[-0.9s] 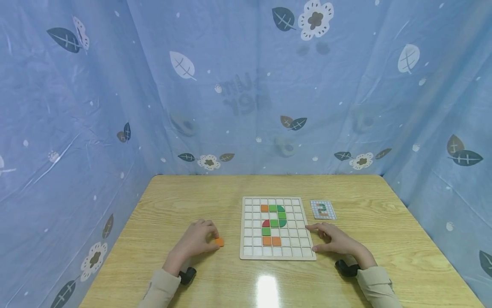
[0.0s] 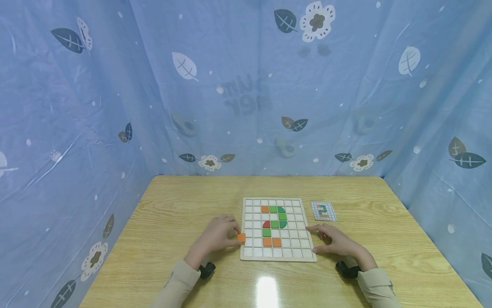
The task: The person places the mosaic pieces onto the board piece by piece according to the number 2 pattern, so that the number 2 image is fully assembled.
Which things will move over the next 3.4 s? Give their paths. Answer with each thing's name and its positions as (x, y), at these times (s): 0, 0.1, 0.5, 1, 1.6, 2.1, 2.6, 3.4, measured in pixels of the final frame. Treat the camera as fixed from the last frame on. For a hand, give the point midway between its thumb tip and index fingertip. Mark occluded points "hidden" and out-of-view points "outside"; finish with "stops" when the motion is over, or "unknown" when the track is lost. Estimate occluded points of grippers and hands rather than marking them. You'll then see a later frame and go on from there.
orange square mosaic tile: (241, 237) (244, 237) (254, 236) (264, 237) (275, 240) (283, 242) stops
left hand: (241, 241) (244, 241) (254, 240) (264, 240) (276, 243) (284, 246) (288, 246) (283, 243)

